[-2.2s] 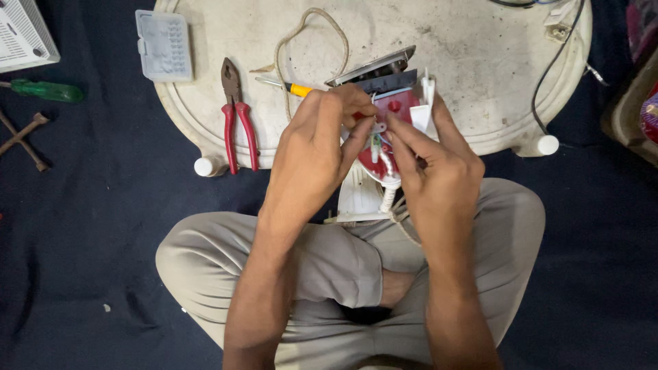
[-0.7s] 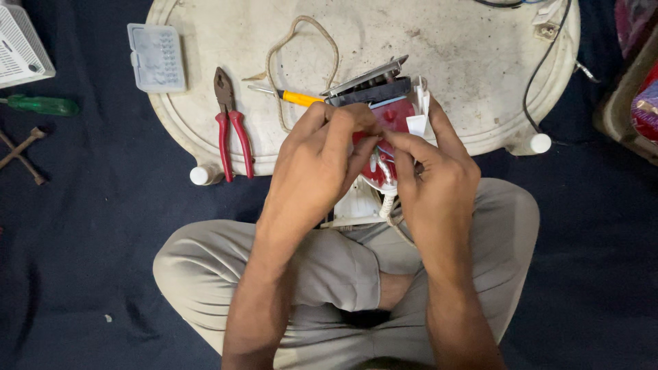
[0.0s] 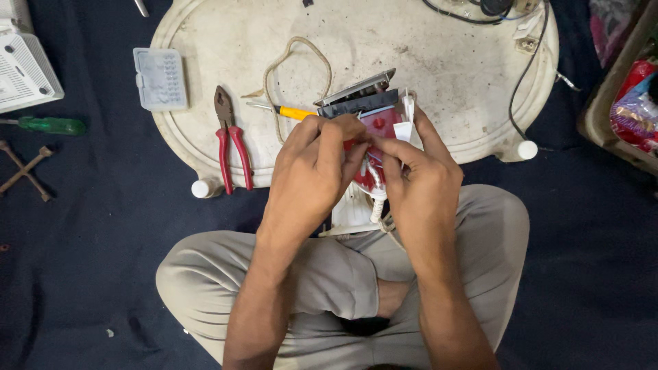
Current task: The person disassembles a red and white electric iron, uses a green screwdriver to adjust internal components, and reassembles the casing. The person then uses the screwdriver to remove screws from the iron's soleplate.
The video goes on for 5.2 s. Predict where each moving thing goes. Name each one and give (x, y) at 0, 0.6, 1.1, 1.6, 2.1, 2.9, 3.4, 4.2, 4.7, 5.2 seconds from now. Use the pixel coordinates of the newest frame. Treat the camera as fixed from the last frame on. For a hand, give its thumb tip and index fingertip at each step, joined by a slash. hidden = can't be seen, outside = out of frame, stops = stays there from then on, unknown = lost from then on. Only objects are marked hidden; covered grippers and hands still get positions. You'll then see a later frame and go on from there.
left hand: (361, 143)/(352, 126) (360, 152)/(358, 126) (358, 136)/(345, 120) (360, 139)/(345, 122) (361, 142)/(348, 106) (360, 143)/(353, 124) (360, 146)/(358, 129) (363, 146)/(354, 126) (367, 148)/(358, 130) (365, 146)/(360, 128)
right hand: (388, 155)/(382, 134) (387, 153)/(380, 132) (383, 150)/(377, 128) (384, 145)/(377, 125) (380, 145)/(371, 123) (379, 142)/(373, 115) (382, 144)/(374, 117) (381, 143)/(374, 115) (386, 145)/(378, 120) (386, 143)/(380, 117)

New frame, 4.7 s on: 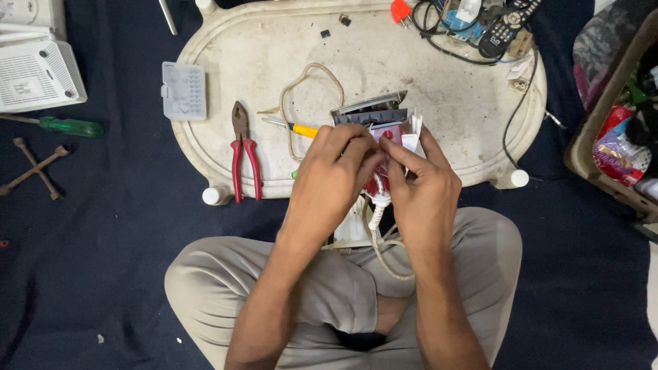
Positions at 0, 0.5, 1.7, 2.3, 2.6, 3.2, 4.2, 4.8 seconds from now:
red and white electric iron: (383, 145) (384, 144) (386, 142) (395, 131) (378, 130) stops
light green screwdriver with black cap: (295, 175) (295, 175) (334, 166) (300, 155) (294, 141) (339, 125) (343, 126) (357, 141)
left hand: (378, 161)/(371, 144) (377, 160)/(373, 143) (324, 162)/(325, 159) (311, 157)/(302, 140) (311, 147)/(283, 115) (355, 136)/(332, 97) (360, 138)/(338, 100) (375, 148)/(349, 118)
right hand: (394, 160)/(388, 138) (394, 159)/(390, 135) (403, 153)/(403, 130) (425, 140)/(412, 115) (404, 142)/(393, 116) (396, 146)/(386, 124) (390, 144)/(384, 120) (391, 146)/(384, 120)

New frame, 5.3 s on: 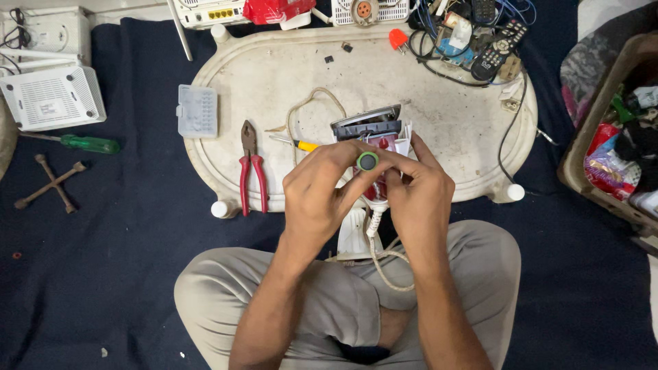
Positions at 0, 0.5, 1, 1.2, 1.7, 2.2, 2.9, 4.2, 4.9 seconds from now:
red and white electric iron: (377, 147) (378, 145) (376, 145) (378, 147) (378, 148) (380, 148) (371, 133) (366, 127) (371, 126)
light green screwdriver with black cap: (367, 161) (365, 160) (363, 157) (353, 144) (354, 140) (358, 147) (377, 147) hidden hidden
left hand: (379, 168)/(359, 153) (375, 167)/(356, 149) (376, 166)/(355, 143) (366, 155)/(354, 127) (365, 155)/(345, 111) (367, 155)/(348, 135) (389, 155)/(373, 126) (405, 153)/(388, 125) (408, 148)/(415, 119)
right hand: (391, 169)/(381, 142) (394, 170)/(384, 142) (391, 164)/(382, 136) (389, 159)/(384, 138) (379, 161)/(379, 139) (362, 170)/(383, 129) (357, 165)/(378, 123) (360, 160)/(376, 127) (368, 147)/(388, 118)

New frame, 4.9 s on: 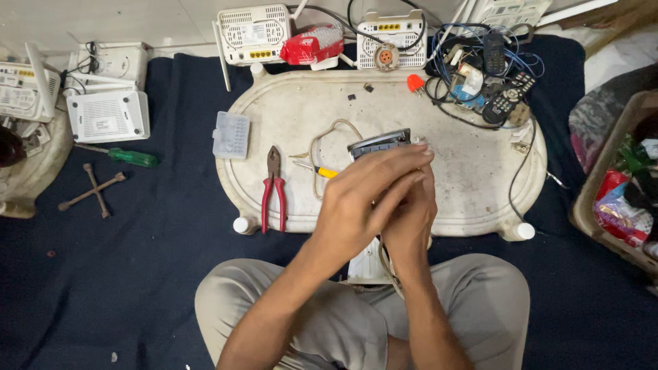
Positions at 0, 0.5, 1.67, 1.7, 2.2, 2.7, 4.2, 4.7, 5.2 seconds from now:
red and white electric iron: (385, 160) (392, 176) (393, 170) (391, 168) (387, 168) (398, 177) (395, 171) (402, 179) (400, 180)
light green screwdriver with black cap: hidden (400, 166) hidden hidden (429, 192) (415, 165) (413, 165) (419, 155) (417, 160)
left hand: (415, 179)/(421, 155) (405, 175)/(409, 151) (418, 188)/(425, 163) (421, 192)/(427, 167) (437, 204)/(439, 182) (428, 167)/(426, 148) (426, 169)/(426, 143) (415, 159)/(419, 136) (424, 178)/(438, 151)
right hand: (381, 179)/(400, 155) (382, 181)/(399, 164) (381, 185)/(395, 165) (380, 186)/(391, 166) (381, 190)/(399, 157) (384, 181)/(395, 164) (387, 184)/(405, 160) (385, 185)/(405, 157) (385, 187)/(397, 171)

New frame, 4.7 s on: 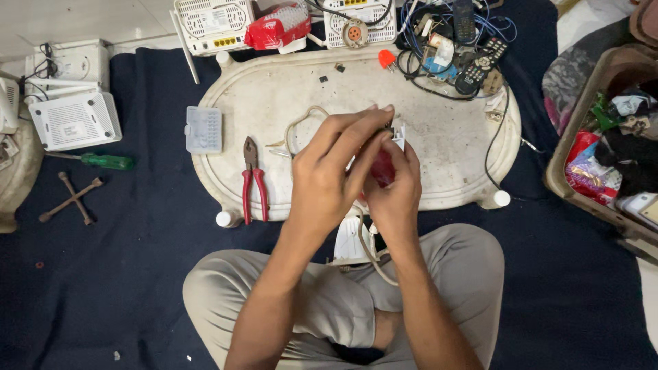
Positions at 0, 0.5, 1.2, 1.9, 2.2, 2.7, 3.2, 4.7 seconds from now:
red and white electric iron: (380, 160) (379, 161) (381, 160) (379, 161) (377, 161) (379, 158) (363, 146) (377, 170)
light green screwdriver with black cap: (388, 132) (386, 137) (384, 145) (382, 150) (380, 141) (383, 148) (387, 143) (376, 156)
left hand: (384, 137)/(386, 111) (394, 155)/(405, 126) (399, 147)/(394, 120) (396, 154)/(390, 131) (387, 147)/(391, 121) (391, 157)/(380, 131) (387, 150)/(381, 122) (382, 167)/(381, 138)
right hand: (364, 167)/(382, 137) (364, 169)/(375, 152) (365, 168)/(377, 146) (362, 167)/(374, 144) (361, 169)/(382, 142) (367, 162)/(380, 153) (369, 159)/(380, 142) (361, 176)/(370, 161)

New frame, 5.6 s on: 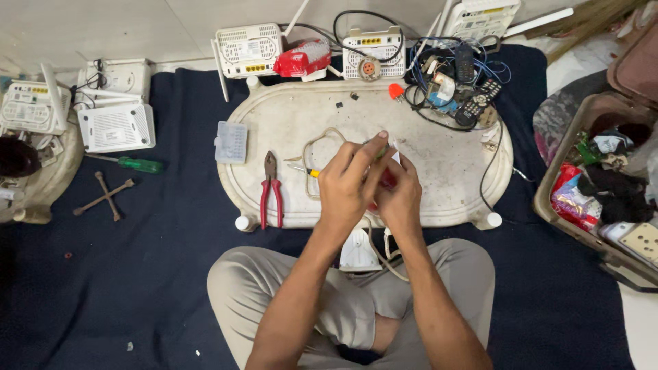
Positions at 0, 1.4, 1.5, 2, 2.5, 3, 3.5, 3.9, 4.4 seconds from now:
red and white electric iron: (386, 173) (392, 170) (391, 168) (370, 170) (384, 169) (385, 171) (384, 170) (382, 179) (390, 172)
left hand: (388, 157)/(383, 134) (394, 155)/(386, 128) (384, 151)/(376, 126) (376, 130)/(388, 148) (382, 138)/(390, 125) (376, 147)/(381, 133) (368, 123)/(378, 145) (379, 128)/(379, 157) (387, 145)/(389, 127)
right hand: (374, 179)/(380, 161) (381, 175)/(391, 154) (380, 173)/(390, 152) (370, 170)/(387, 154) (371, 178)/(379, 150) (368, 176)/(380, 155) (370, 177)/(375, 160) (368, 188)/(373, 163) (375, 173)/(385, 160)

